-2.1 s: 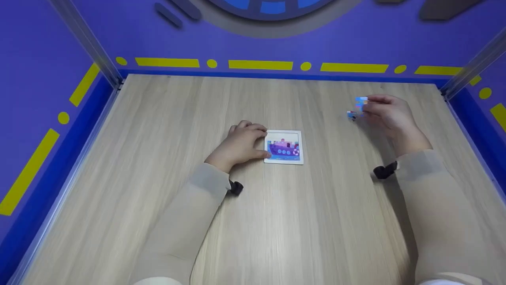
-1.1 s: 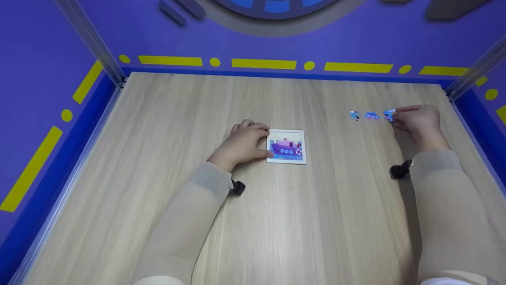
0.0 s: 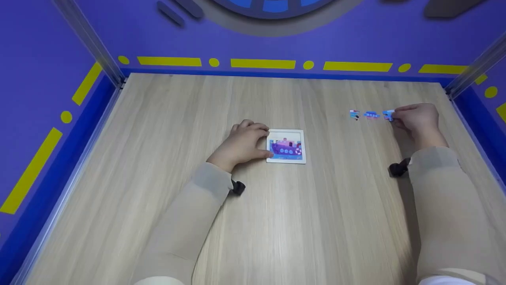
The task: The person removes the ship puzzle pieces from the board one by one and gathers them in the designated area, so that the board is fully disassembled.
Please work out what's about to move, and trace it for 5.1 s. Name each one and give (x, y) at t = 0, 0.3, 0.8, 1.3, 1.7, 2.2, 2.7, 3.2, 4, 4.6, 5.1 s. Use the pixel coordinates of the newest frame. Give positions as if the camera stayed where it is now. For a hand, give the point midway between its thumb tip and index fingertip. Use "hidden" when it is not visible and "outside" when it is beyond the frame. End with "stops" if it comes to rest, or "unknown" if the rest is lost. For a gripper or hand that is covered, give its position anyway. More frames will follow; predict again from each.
right hand: (397, 115) (397, 113) (361, 105) (323, 108) (304, 116) (288, 131) (285, 143) stops

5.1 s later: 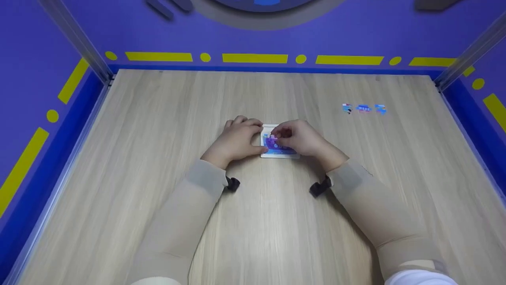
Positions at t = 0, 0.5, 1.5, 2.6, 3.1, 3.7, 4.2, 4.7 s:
purple and blue ship bow puzzle piece: (270, 141) (272, 135) (294, 115) (336, 109) (345, 110) (350, 118) (350, 122) (352, 122)
right hand: (277, 141) (280, 136) (301, 115) (343, 110) (352, 111) (355, 118) (356, 122) (360, 121)

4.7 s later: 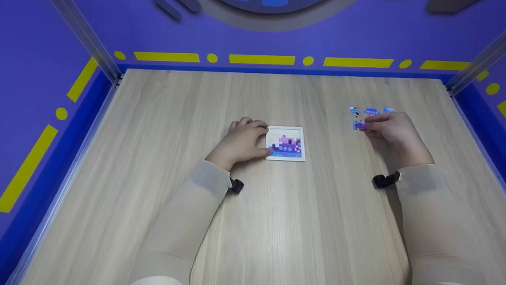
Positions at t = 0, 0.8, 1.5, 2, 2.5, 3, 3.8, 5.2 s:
right hand: (368, 125) (367, 125) (365, 123) (352, 119) (332, 116) (303, 119) (291, 139) (290, 142)

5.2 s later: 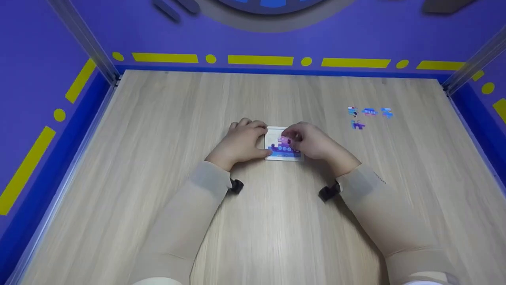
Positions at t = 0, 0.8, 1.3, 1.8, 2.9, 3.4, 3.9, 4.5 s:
pink ship cabin puzzle piece: (283, 142) (284, 140) (284, 140) (284, 140) (289, 129) (312, 129) (346, 118) (371, 115)
right hand: (289, 142) (287, 141) (287, 143) (287, 143) (294, 132) (318, 133) (352, 121) (378, 113)

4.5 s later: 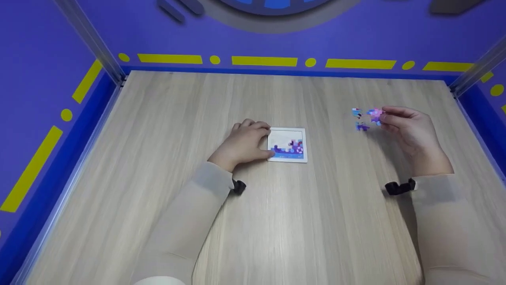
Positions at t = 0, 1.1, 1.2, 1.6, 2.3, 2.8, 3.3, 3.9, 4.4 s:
pink ship cabin puzzle piece: (376, 116) (380, 126) stops
right hand: (382, 115) (385, 125) (386, 124) (386, 125) (385, 126) (384, 123) (367, 116) (327, 118) (317, 128)

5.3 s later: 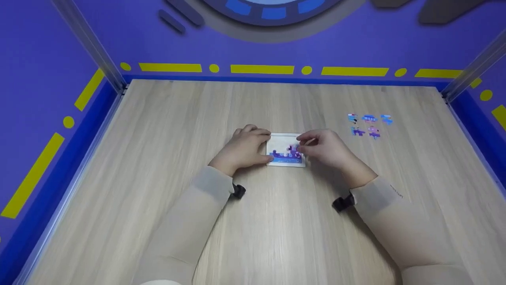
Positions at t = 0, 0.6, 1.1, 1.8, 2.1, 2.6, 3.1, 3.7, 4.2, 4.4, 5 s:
pink and purple ship stern puzzle piece: (295, 150) (295, 149) (295, 150) (295, 150) (295, 150) (295, 150) (295, 149) (297, 150) (297, 150) (297, 147) (326, 129)
right hand: (300, 147) (297, 154) (298, 156) (298, 156) (297, 155) (297, 154) (298, 155) (298, 155) (298, 152) (299, 149) (328, 131)

